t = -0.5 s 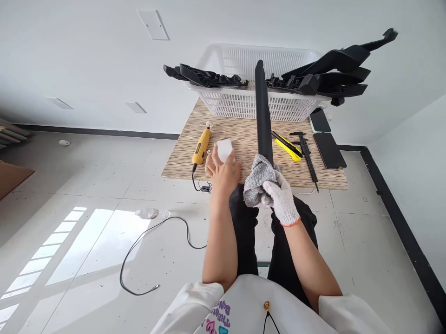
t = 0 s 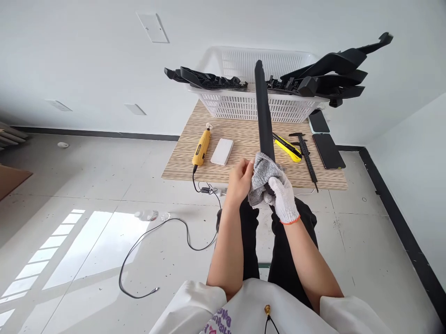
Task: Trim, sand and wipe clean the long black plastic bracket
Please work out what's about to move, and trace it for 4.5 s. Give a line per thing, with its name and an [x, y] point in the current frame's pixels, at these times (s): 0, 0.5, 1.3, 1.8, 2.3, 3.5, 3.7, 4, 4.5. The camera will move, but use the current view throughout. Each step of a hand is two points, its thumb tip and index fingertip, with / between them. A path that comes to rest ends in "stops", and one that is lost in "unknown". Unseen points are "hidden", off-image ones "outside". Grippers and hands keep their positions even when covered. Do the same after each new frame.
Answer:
long black plastic bracket: [265, 130] [258, 128] [254, 133] [255, 131] [260, 133] [255, 145] [256, 147] [258, 149] [257, 132]
gray cleaning cloth: [263, 178] [269, 176] [249, 179] [249, 175] [251, 172] [258, 174] [257, 173] [256, 172] [250, 176]
left hand: [255, 161]/[251, 174] [279, 186]/[275, 183] [244, 167]/[251, 168] [249, 169]/[252, 169] [259, 172]/[263, 172] [273, 164]/[273, 180] unknown
right hand: [267, 177]/[267, 171] [284, 177]/[272, 174] unknown

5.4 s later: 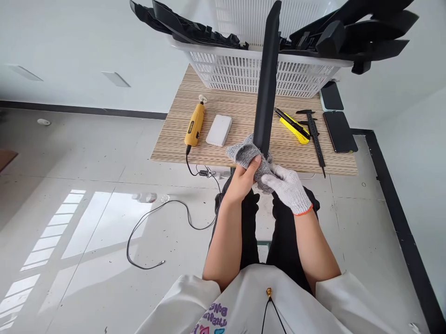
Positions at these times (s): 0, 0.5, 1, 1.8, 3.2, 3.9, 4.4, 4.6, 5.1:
long black plastic bracket: [265, 104] [266, 106] [260, 109] [256, 107] [246, 113] [285, 114] [284, 119] [281, 117] [261, 112]
gray cleaning cloth: [251, 160] [254, 164] [251, 166] [255, 162] [249, 167] [226, 161] [255, 116] stops
left hand: [260, 156]/[260, 160] [262, 157]/[259, 176] [267, 174]/[257, 172] [265, 159]/[257, 158] [258, 161]/[260, 161] [227, 148]/[229, 152] [259, 147]/[256, 138] [266, 144]/[264, 134] unknown
right hand: [262, 174]/[259, 170] [267, 172]/[269, 182] [264, 182]/[264, 169] [261, 181]/[261, 183] [263, 174]/[265, 171] [254, 183]/[255, 173] [256, 183]/[259, 174] [255, 183]/[258, 172] [253, 185]/[254, 178]

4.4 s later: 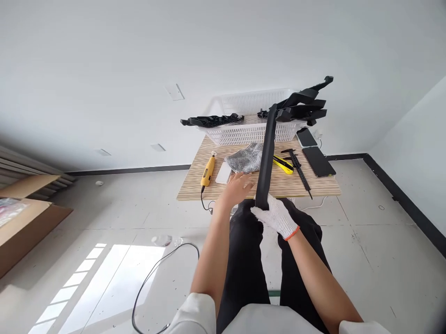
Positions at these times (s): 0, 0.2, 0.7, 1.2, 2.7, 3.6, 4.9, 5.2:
long black plastic bracket: [267, 158] [263, 157] [249, 155] [241, 167] [250, 175] [245, 177] stops
black caliper: [298, 168] [298, 168] [298, 168] [298, 168] [262, 173] [257, 175] [267, 213] [265, 213]
right hand: [253, 207]/[256, 200] [252, 207]/[255, 199] [251, 210]/[253, 205] [300, 177]/[300, 169] [259, 181]/[266, 181] [256, 184]/[259, 178] [267, 234]/[274, 222] [262, 231]/[271, 222]

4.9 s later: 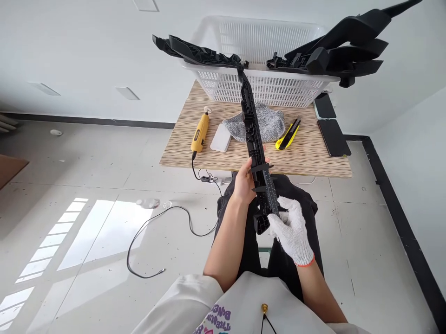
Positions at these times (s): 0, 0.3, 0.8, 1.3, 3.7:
long black plastic bracket: [255, 148] [256, 147] [255, 147] [256, 146] [207, 47]
black caliper: [270, 192] [268, 192] [269, 192] [267, 190] [303, 146]
left hand: [253, 157]/[263, 148] [253, 158]/[264, 149] [252, 158]/[262, 147] [253, 158]/[264, 148] [245, 166]/[244, 158]
right hand: [270, 215]/[277, 202] [266, 212]/[275, 202] [267, 210]/[274, 202] [267, 211]/[273, 200] [271, 44]/[269, 74]

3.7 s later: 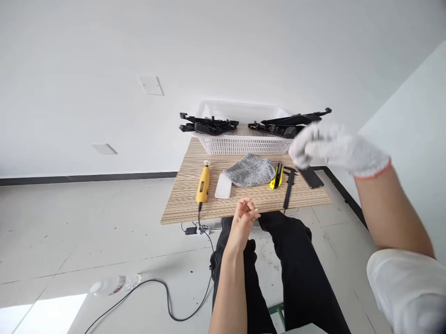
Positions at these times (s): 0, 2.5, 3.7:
long black plastic bracket: [294, 119] [376, 110] [247, 246]
left hand: [257, 209]/[252, 202] [276, 207]/[276, 195] [248, 181]/[238, 187]
right hand: [286, 150]/[281, 156] [286, 213]/[284, 221] [283, 252]/[262, 259]

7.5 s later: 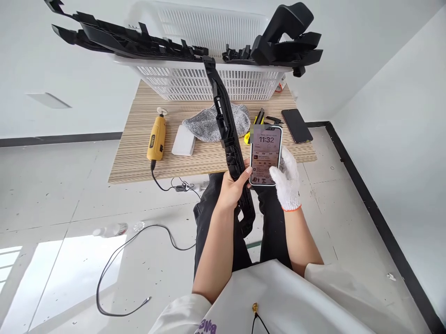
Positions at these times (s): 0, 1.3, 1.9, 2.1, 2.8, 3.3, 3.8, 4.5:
smartphone with light case: [266, 156] [274, 163] [268, 161] [265, 160] [258, 160] stops
left hand: [254, 168]/[253, 162] [261, 169]/[243, 148] [256, 156]/[243, 154] [255, 158]/[242, 154] [252, 160]/[240, 156] [247, 155]/[239, 156] [249, 158]/[240, 156] [251, 159]/[241, 153]
right hand: [272, 164]/[277, 145] [294, 159]/[262, 156] [293, 158]/[258, 158] [291, 157]/[258, 159] [289, 156]/[259, 158] stops

